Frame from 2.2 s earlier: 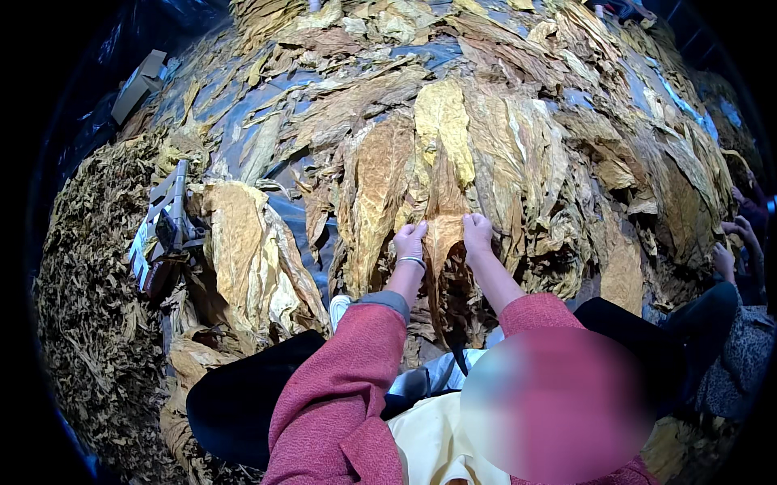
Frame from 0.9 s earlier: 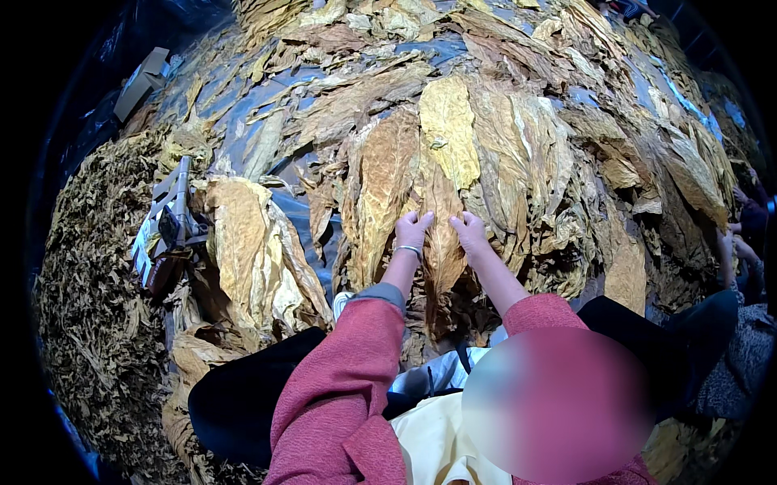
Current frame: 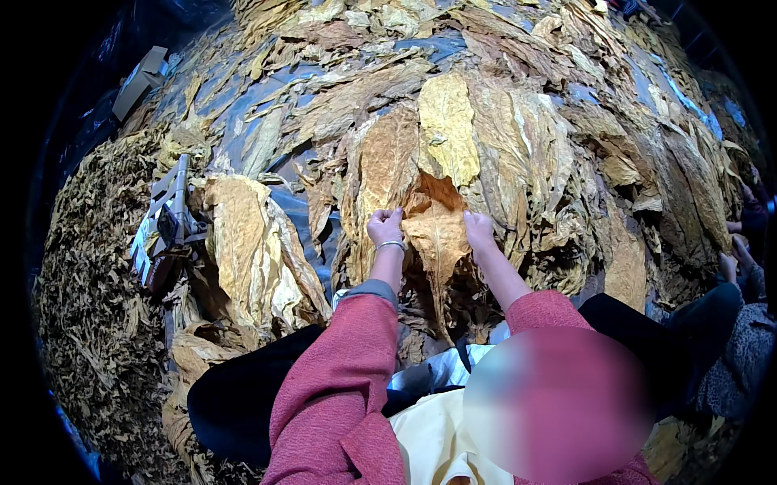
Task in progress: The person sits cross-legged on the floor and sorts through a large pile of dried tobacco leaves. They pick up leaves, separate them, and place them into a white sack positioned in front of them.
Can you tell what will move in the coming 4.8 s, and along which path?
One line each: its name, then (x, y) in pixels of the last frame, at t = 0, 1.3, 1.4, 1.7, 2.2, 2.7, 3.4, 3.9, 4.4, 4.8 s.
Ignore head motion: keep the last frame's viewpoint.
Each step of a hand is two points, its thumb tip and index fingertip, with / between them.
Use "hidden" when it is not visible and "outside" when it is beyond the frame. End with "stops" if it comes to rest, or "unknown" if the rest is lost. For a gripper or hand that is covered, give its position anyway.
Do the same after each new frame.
orange-brown tobacco leaf with pale underside: (435, 230) (348, 201) (339, 195) (373, 170) (360, 146) (392, 172) stops
narrow pale tan tobacco leaf: (529, 148) (529, 148) (529, 148) (529, 148) (529, 148) (529, 148) (529, 148) (535, 111) (423, 114) (418, 156)
left hand: (397, 205)/(394, 213) (345, 210)/(339, 212) (344, 206)/(338, 209) (388, 219)/(373, 198) (367, 185)/(365, 180) (390, 217)/(399, 218) (406, 221)/(404, 221) (400, 225)/(397, 230) (415, 218)/(412, 218) (410, 220)/(411, 227)
right hand: (465, 212)/(461, 222) (457, 219)/(454, 223) (456, 221)/(453, 225) (457, 225)/(453, 230) (448, 222)/(443, 226) (448, 223)/(443, 226) (542, 190)/(552, 173) (545, 146)/(551, 135) (474, 181)/(458, 173) (456, 208)/(439, 212)

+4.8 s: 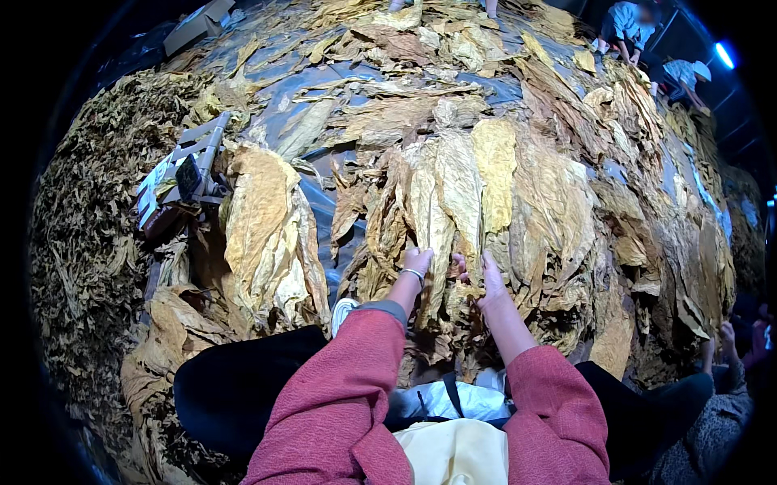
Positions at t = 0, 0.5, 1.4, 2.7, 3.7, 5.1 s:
narrow pale tan tobacco leaf: (459, 192) (435, 200) (427, 198) hidden hidden hidden
cream tobacco leaf with orange edge: (571, 209) (571, 209) (583, 207) (437, 210) stops
broad tan tobacco leaf: hidden hidden (561, 196) (561, 196) (561, 196) (583, 193)
left hand: (431, 249)/(429, 257) (423, 234)/(422, 244) (424, 253)/(404, 243) (435, 252)/(431, 248) (428, 253)/(421, 246) (440, 254)/(426, 245)
right hand: (480, 251)/(464, 250) (441, 279)/(435, 281) (580, 251)/(581, 250) (441, 275)/(451, 264) (506, 221)/(507, 219) (606, 227)/(610, 210)

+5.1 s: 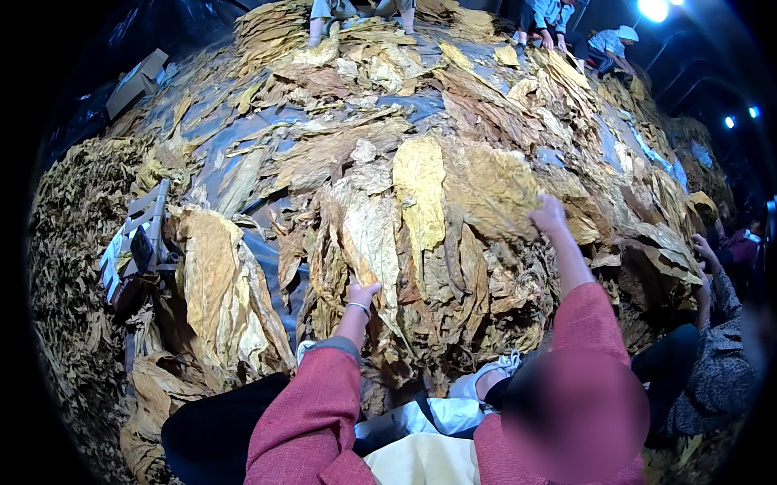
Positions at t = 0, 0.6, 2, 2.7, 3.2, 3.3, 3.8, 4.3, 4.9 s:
broad tan tobacco leaf: (498, 190) (521, 180) (500, 205) stops
bright yellow tobacco leaf: (420, 190) (420, 190) (430, 169) (398, 200) (270, 168) (223, 176) (189, 276) (196, 273) (196, 273)
left hand: (379, 282)/(365, 277) (374, 281)/(366, 280) (379, 285)/(361, 281) (379, 248)/(384, 261) (260, 175)/(255, 178) (212, 179)/(208, 184) (196, 320)/(194, 321) (183, 277)/(175, 295) (347, 283)/(334, 286)
right hand: (535, 215)/(536, 197) (552, 235)/(560, 226) (436, 228)/(435, 222) (391, 281)/(388, 267) (392, 282)/(389, 282) (393, 282)/(391, 282) (388, 292)/(385, 294) (392, 294)/(387, 293) (412, 266)/(413, 260)

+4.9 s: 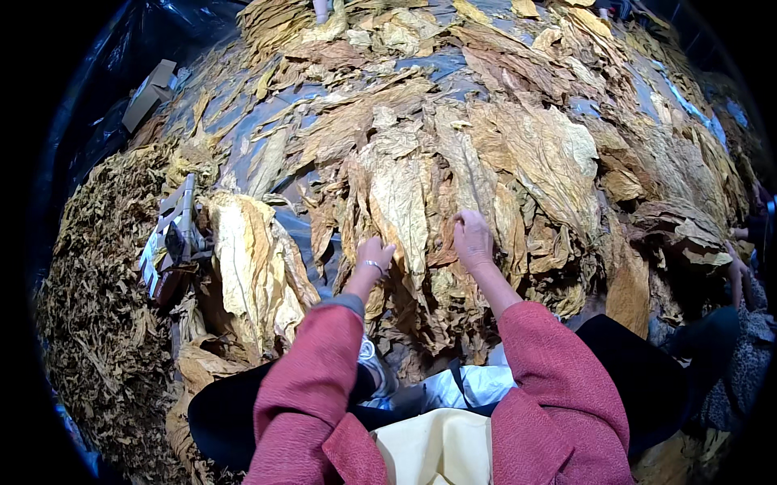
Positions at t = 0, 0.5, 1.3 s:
long brown tobacco leaf: (507, 221) (507, 221) (490, 133)
left hand: (394, 245)/(381, 248) (417, 251)/(396, 253) (415, 250)/(402, 255)
right hand: (459, 226)/(460, 219) (487, 230)/(494, 208) (512, 180)/(498, 179)

